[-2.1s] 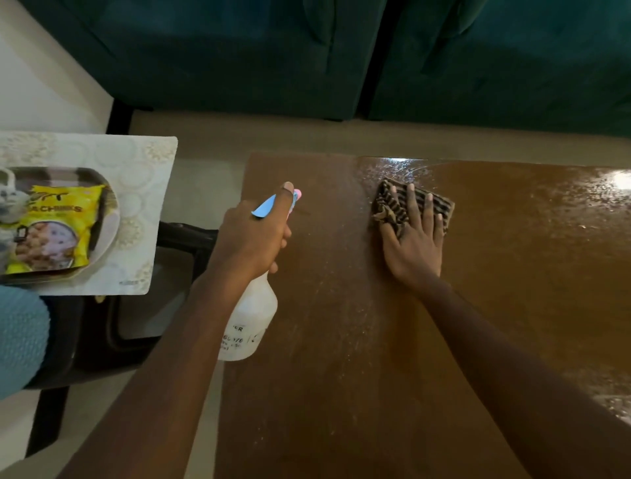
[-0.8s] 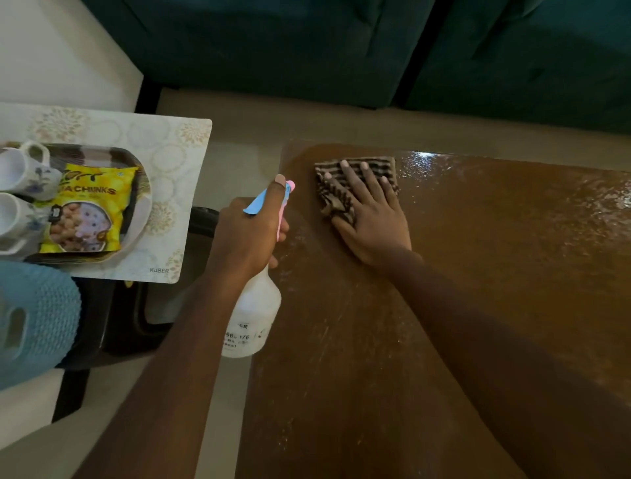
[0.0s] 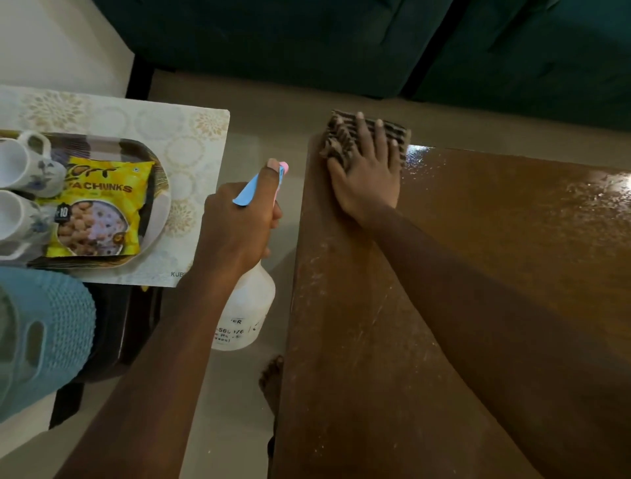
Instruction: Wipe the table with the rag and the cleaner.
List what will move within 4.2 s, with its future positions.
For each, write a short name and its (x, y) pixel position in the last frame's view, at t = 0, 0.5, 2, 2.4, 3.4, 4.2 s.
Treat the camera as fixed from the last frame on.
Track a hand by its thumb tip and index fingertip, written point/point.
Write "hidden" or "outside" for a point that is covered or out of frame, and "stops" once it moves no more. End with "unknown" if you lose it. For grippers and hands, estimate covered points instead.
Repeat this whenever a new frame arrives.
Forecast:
white spray bottle with blue and pink nozzle: (246, 298) (219, 304) (323, 391) (322, 397) (225, 429) (261, 445)
brown checked rag: (365, 140) (359, 149) (440, 307) (432, 286) (332, 296) (416, 286)
left hand: (267, 159)/(272, 213) (237, 159)/(253, 212) (377, 261)/(361, 300) (372, 271)/(358, 304) (257, 285)/(257, 324) (319, 299)/(314, 339)
right hand: (329, 157)/(344, 125) (335, 169)/(343, 145) (419, 341)/(423, 293) (399, 314)/(409, 267) (328, 342)/(306, 300) (401, 314)/(403, 289)

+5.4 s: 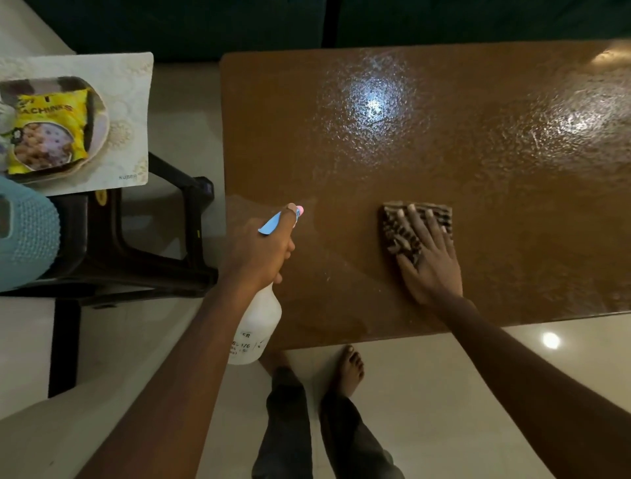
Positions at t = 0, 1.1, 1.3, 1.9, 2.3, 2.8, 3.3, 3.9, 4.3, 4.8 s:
white spray bottle with blue and pink nozzle: (258, 316) (268, 394) (257, 404) (241, 426) (233, 402) (203, 376) (186, 349) (170, 357) (160, 358) (170, 371)
brown checked rag: (416, 231) (439, 267) (363, 286) (393, 295) (388, 290) (335, 205) (346, 248) (272, 179) (275, 269) (250, 252)
left hand: (288, 203)/(289, 238) (341, 302)/(316, 328) (318, 299)/(299, 327) (296, 319)/(287, 341) (285, 294)/(274, 319) (225, 260)/(232, 292) (196, 233)/(213, 268) (165, 242)/(187, 275) (155, 240)/(178, 277) (165, 257)/(189, 291)
right hand: (395, 252)/(402, 213) (413, 279)/(427, 249) (331, 311)/(338, 277) (354, 312)/(374, 277) (363, 305)/(378, 271) (302, 222)/(315, 221) (330, 273)/(335, 230) (245, 201)/(256, 182) (282, 303)/(254, 275) (238, 288)/(229, 250)

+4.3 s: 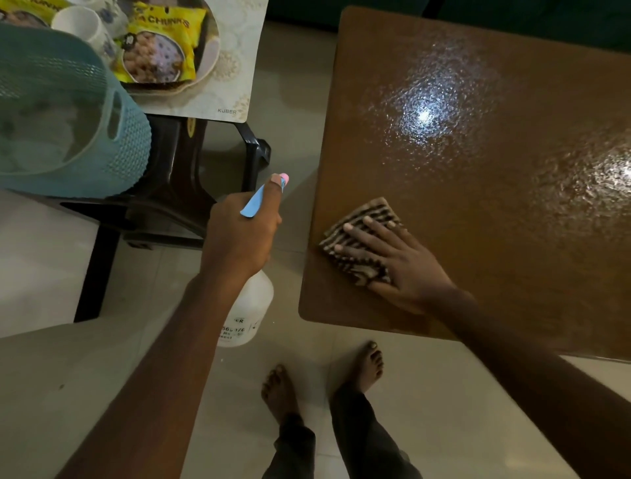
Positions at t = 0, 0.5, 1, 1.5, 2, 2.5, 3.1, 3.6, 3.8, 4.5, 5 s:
white spray bottle with blue and pink nozzle: (250, 301) (257, 315) (252, 376) (223, 390) (228, 379) (251, 375) (323, 306) (363, 244) (375, 258) (361, 241) (355, 251)
brown checked rag: (364, 240) (340, 216) (447, 274) (334, 258) (435, 285) (354, 312) (408, 242) (444, 235) (442, 237) (440, 245) (432, 248)
left hand: (274, 174)/(279, 222) (283, 194)/(287, 240) (332, 299)/(306, 324) (263, 294)/(265, 323) (263, 289)/(269, 321) (286, 275)/(293, 317) (370, 205)/(371, 238) (425, 196)/(396, 173) (453, 229)/(404, 189) (391, 278)/(364, 194) (345, 261)/(339, 174)
right hand: (362, 278)/(340, 242) (322, 251)/(318, 209) (425, 294)/(438, 256) (295, 293)/(306, 249) (394, 304)/(428, 272) (349, 360)/(332, 325) (382, 269)/(391, 227) (416, 255)/(438, 216) (418, 261)/(431, 218) (434, 287)/(438, 236) (522, 236)/(501, 198)

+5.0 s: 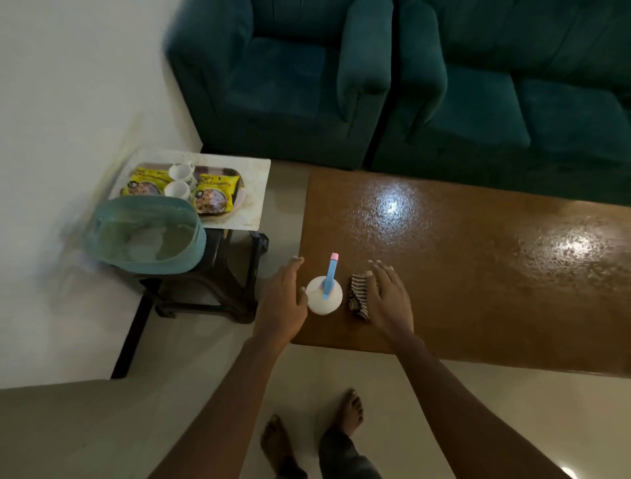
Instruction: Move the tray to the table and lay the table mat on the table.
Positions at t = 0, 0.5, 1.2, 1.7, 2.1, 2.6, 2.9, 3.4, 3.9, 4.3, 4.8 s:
left hand: (304, 287)/(300, 255) (251, 222)/(235, 180) (120, 153)/(76, 91) (46, 144)/outside outside (39, 91)/(32, 68) (70, 103)/(67, 89) (111, 135)/(110, 130) (143, 177)/(133, 171) (147, 180)/(130, 177) (151, 176)/(132, 166)
right hand: (371, 275)/(369, 262) (296, 218)/(311, 193) (197, 139)/(220, 90) (113, 123)/(131, 70) (60, 104)/(77, 60) (101, 95)/(117, 65) (125, 106)/(140, 87) (166, 137)/(180, 122) (211, 171)/(226, 167) (217, 181)/(240, 180) (223, 178)/(244, 176)

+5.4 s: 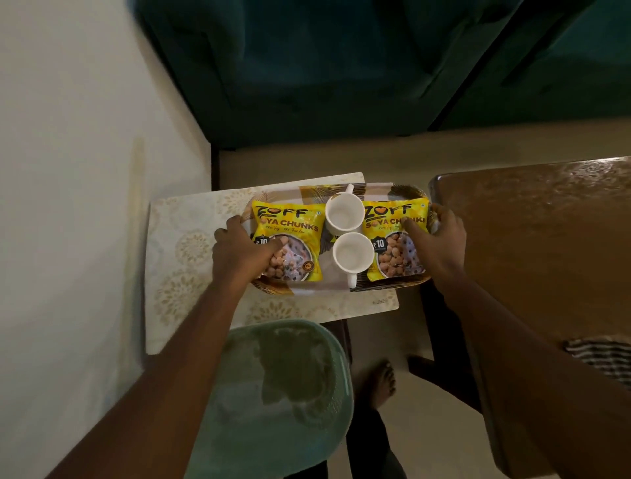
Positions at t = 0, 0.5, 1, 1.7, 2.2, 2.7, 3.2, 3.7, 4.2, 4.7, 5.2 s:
tray with two cups and yellow packets: (341, 239) (451, 227) (509, 225) stops
white table mat with gold floral pattern: (212, 257) (212, 257) (212, 257) (212, 257) (212, 257) (289, 228) (353, 168) (505, 176) outside outside outside
left hand: (285, 236)/(240, 218) (401, 224)/(362, 203) (465, 217)/(425, 204) (406, 199)/(384, 189) (345, 207)/(329, 196) (337, 204)/(313, 191) (398, 209)/(362, 186) outside/(601, 272) outside outside outside
right hand: (405, 219)/(427, 208) (525, 208)/(536, 202) (584, 203)/(588, 199) (516, 182)/(519, 173) (386, 218)/(394, 217) (402, 193)/(399, 190) (557, 112)/(546, 102) outside unknown

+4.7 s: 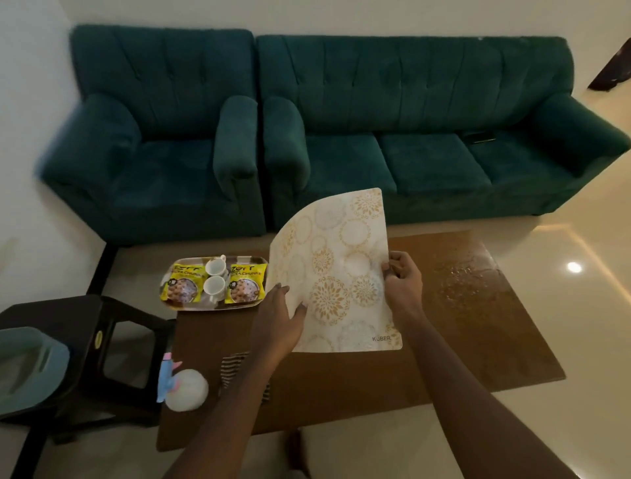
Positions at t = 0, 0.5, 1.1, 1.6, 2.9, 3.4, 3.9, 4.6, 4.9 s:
white table mat with gold floral pattern: (330, 275) (375, 302) (366, 314) (364, 310) stops
left hand: (306, 299)/(287, 284) (365, 304)/(346, 292) (364, 326)/(343, 307) (365, 325)/(344, 301) (366, 327)/(345, 303) (365, 328)/(345, 303) (365, 327)/(344, 303) (318, 305)/(302, 294) (271, 302)/(263, 296)
right hand: (389, 267)/(382, 259) (439, 288)/(434, 285) (427, 298)/(430, 292) (388, 318)/(394, 297) (390, 318)/(395, 296) (390, 319)/(396, 298) (390, 318)/(395, 296) (345, 298)/(347, 287) (297, 287)/(298, 281)

